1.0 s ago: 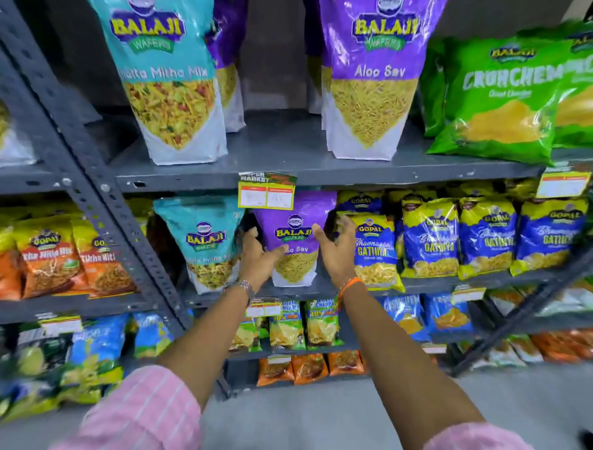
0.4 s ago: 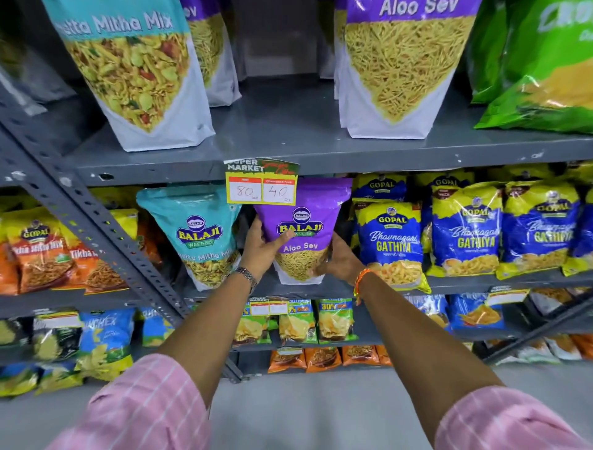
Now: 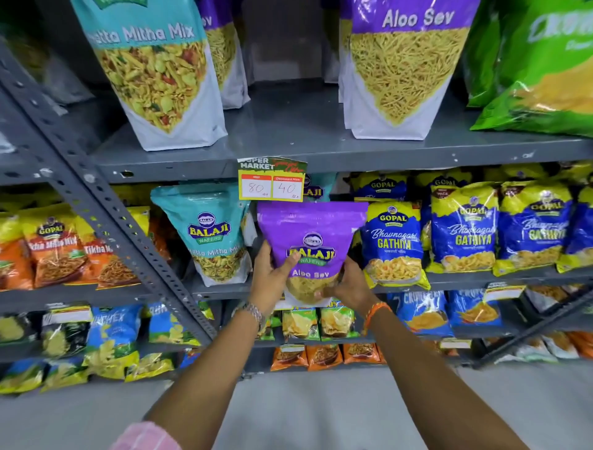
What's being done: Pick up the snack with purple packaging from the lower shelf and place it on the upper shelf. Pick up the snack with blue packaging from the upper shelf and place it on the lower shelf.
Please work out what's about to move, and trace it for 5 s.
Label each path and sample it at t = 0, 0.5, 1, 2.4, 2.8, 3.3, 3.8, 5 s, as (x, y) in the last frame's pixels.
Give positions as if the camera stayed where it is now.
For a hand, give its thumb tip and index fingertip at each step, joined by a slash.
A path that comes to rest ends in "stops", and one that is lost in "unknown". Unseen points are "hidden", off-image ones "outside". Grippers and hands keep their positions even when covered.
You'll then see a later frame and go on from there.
purple Balaji Aloo Sev pouch: (311, 256) (314, 259) outside (283, 22) stops
teal Balaji Khatta Mitha Mix pouch: (153, 42) (153, 42) (153, 42) (158, 38) (142, 45) (154, 90) (275, 273) (305, 232)
left hand: (296, 254)/(288, 235) (294, 254)/(279, 230) outside (110, 44)/(113, 53) (88, 50)/(82, 58) (106, 133)/(85, 112) (258, 304)/(245, 282) (290, 249)/(280, 234)
right hand: (317, 298)/(324, 260) (328, 327)/(333, 272) (306, 112)/(326, 46) (162, 78)/(190, 61) (159, 90)/(177, 72) (167, 154)/(184, 107) (288, 312)/(303, 283) (317, 260)/(330, 239)

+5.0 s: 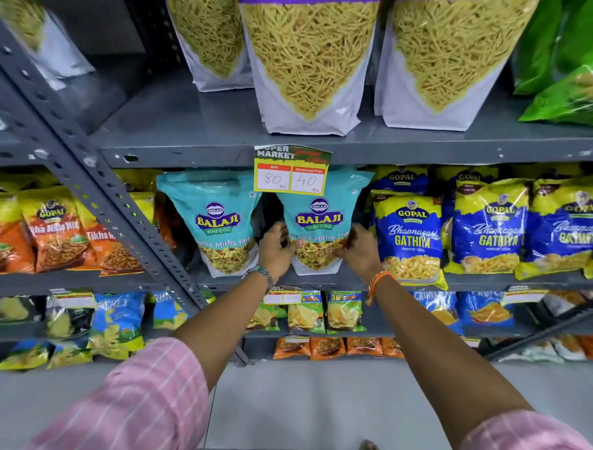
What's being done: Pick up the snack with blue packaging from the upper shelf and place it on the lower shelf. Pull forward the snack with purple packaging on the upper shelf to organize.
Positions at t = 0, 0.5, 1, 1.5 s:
purple Balaji Aloo Sev pouch: (310, 23) (310, 23) outside outside
left hand: (302, 244)/(292, 227) (260, 188)/(246, 166) (298, 71)/(269, 35) (203, 72)/(186, 29)
right hand: (330, 255)/(344, 234) (376, 136)/(413, 111) (318, 68)/(346, 35) (224, 66)/(260, 33)

